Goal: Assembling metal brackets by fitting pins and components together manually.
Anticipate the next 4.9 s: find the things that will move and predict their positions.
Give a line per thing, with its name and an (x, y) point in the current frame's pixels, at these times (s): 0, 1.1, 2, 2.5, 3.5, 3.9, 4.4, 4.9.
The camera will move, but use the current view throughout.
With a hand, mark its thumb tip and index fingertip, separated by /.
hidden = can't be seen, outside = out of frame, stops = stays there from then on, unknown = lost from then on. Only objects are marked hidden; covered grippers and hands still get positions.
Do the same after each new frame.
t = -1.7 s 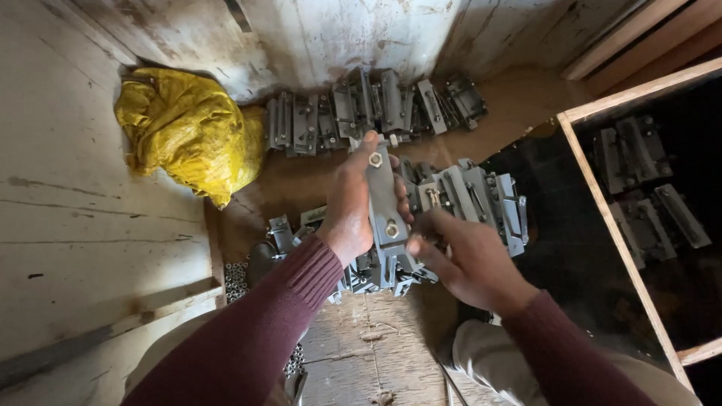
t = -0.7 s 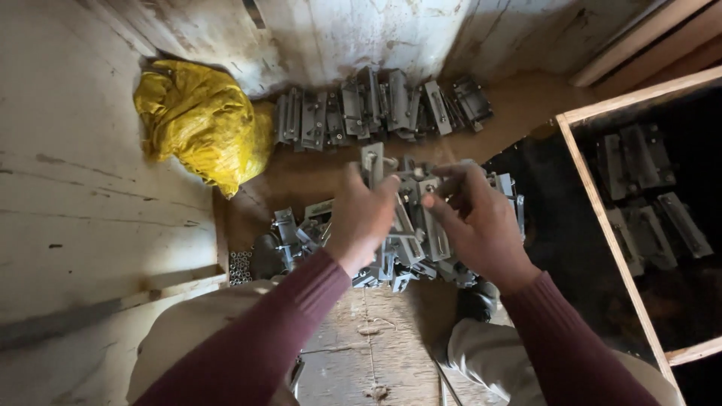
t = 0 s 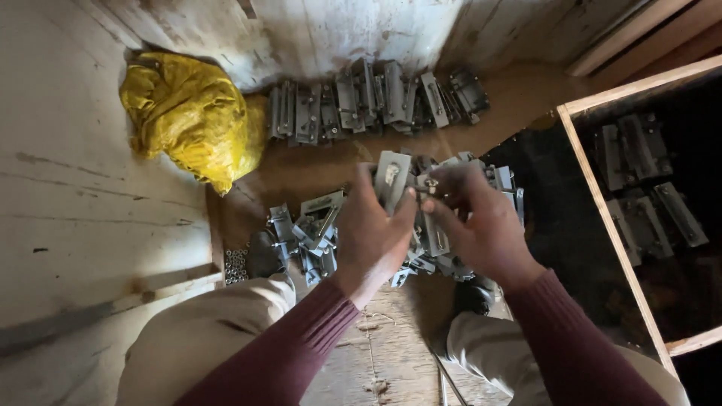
gray metal bracket with bolts: (389, 197) (384, 205) (387, 209) (388, 210) (360, 220) stops
left hand: (418, 196)/(386, 174) (414, 208)/(387, 182) (410, 207)/(377, 184) (407, 204)/(371, 186) (390, 191)/(352, 185) (390, 189)/(360, 183) (387, 189)/(356, 183) (383, 190)/(360, 190)
right hand: (419, 207)/(434, 180) (415, 215)/(425, 201) (439, 196)/(424, 227) (432, 202)/(425, 217) (413, 233)/(425, 253) (412, 231)/(424, 252) (405, 243)/(416, 249) (401, 252)/(405, 241)

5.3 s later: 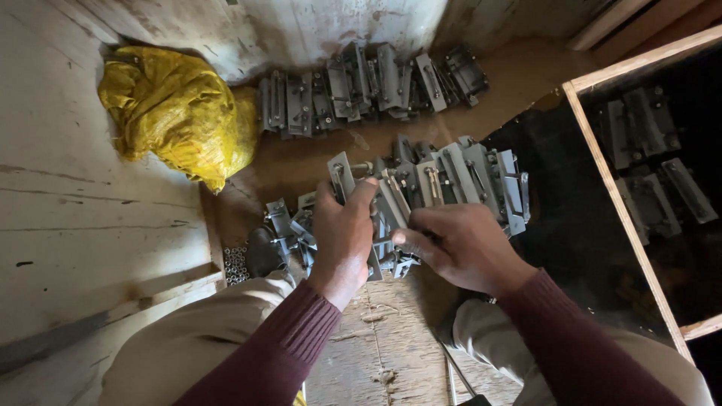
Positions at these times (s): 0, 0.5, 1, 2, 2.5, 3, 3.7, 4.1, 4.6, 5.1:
gray metal bracket with bolts: (354, 212) (356, 214) (358, 211) (320, 223) (215, 210) (266, 201) (338, 226) (356, 200) stops
left hand: (381, 178)/(359, 179) (382, 182)/(362, 183) (381, 181)/(366, 184) (359, 171)/(345, 179) (255, 185)/(233, 187) (286, 200)/(277, 186) (355, 234)/(327, 217) (345, 205)/(336, 202) (352, 174)/(350, 163) (310, 112)/(311, 79)
right hand: (402, 237)/(412, 242) (400, 248)/(413, 248) (400, 251)/(408, 244) (417, 195)/(406, 208) (412, 203)/(410, 209) (419, 216)/(417, 225) (408, 224)/(417, 236) (407, 223)/(420, 233) (407, 206)/(408, 207) (393, 81)/(400, 89)

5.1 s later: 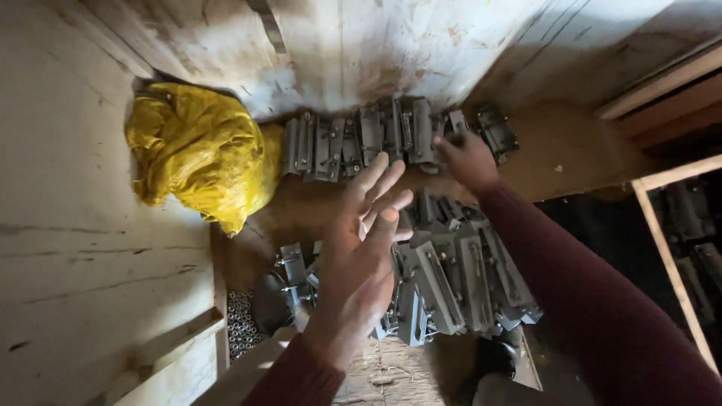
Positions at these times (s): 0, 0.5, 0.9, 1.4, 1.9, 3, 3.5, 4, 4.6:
gray metal bracket with bolts: (421, 131) (426, 129) (427, 107) (438, 249) (494, 282) (475, 294) (470, 289) (475, 289) (476, 290)
left hand: (391, 205)/(383, 158) (404, 217)/(396, 198) (407, 209)/(405, 201) (420, 221)/(422, 215) (513, 284)/(493, 268) (496, 310)/(484, 253) (483, 306)/(473, 254) (491, 306)/(486, 261) (492, 308)/(482, 266)
right hand: (435, 139)/(439, 146) (427, 135)/(440, 128) (420, 111)/(445, 86) (454, 263)/(461, 237) (476, 309)/(487, 296) (524, 282)/(487, 326) (520, 290)/(503, 283) (523, 288)/(495, 309) (511, 291)/(485, 315)

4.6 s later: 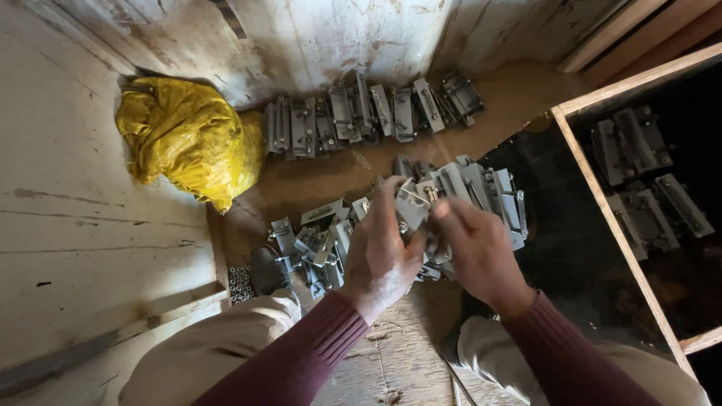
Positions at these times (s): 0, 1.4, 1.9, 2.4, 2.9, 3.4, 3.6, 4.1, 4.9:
gray metal bracket with bolts: (411, 210) (398, 239) (403, 246) (401, 242) (399, 245) (372, 219) (375, 223) stops
left hand: (424, 223)/(408, 186) (410, 205)/(425, 198) (417, 213)/(429, 212) (418, 208)/(429, 216) (415, 211)/(424, 219) (371, 178)/(385, 177) (375, 183)/(387, 176) stops
right hand: (436, 204)/(422, 233) (422, 211)/(421, 206) (436, 191)/(431, 249) (429, 206)/(423, 236) (429, 212)/(424, 216) (417, 249)/(417, 235) (430, 240)/(424, 257) (419, 251)/(418, 234) (420, 235)/(425, 255)

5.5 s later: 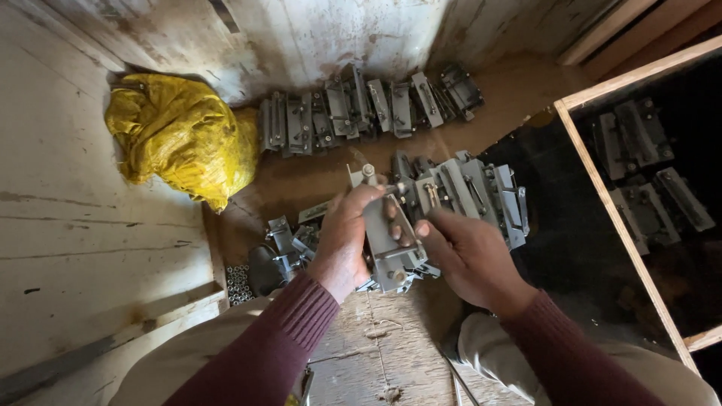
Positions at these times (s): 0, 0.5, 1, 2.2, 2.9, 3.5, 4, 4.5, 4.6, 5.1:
gray metal bracket with bolts: (381, 230) (355, 228) (353, 229) (358, 231) (360, 232) (368, 227) (317, 238) (347, 231) (347, 231) (341, 224)
left hand: (385, 190)/(388, 182) (367, 200)/(346, 188) (354, 207)/(344, 195) (362, 202)/(350, 191) (365, 203)/(359, 197) (379, 186)/(376, 185) (335, 214)/(309, 208) (368, 243)/(329, 225) (368, 242)/(326, 225) (403, 221)/(378, 205)
right hand: (424, 228)/(427, 246) (401, 260)/(417, 265) (395, 269)/(400, 256) (398, 277)/(390, 259) (394, 274)/(398, 269) (391, 279)/(402, 269) (397, 252)/(401, 251) (398, 246)/(400, 249) (397, 246)/(398, 247) (400, 233)/(403, 238)

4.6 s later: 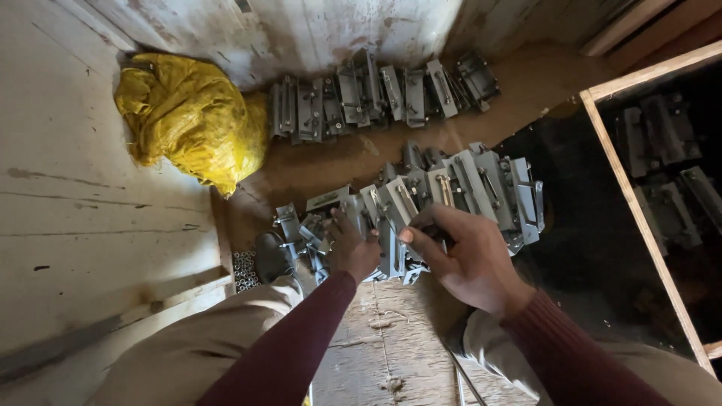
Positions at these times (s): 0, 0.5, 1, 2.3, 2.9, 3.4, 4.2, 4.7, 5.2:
gray metal bracket with bolts: (414, 97) (414, 97) (414, 97) (426, 70) (426, 197) (408, 202) (386, 190) (396, 187) (405, 195)
left hand: (375, 230)/(333, 212) (413, 208)/(387, 192) (364, 164)/(360, 158) (385, 191)/(393, 195) (419, 129)/(442, 157) (452, 199)/(379, 153) (415, 149)/(357, 158) (429, 176)/(371, 146) (432, 195)/(402, 160)
right hand: (406, 233)/(406, 235) (410, 220)/(413, 225) (421, 194)/(423, 190) (419, 82)/(427, 70) (417, 237)/(426, 209) (390, 273)/(407, 178) (400, 251)/(412, 229) (449, 203)/(466, 170) (469, 185)/(455, 211)

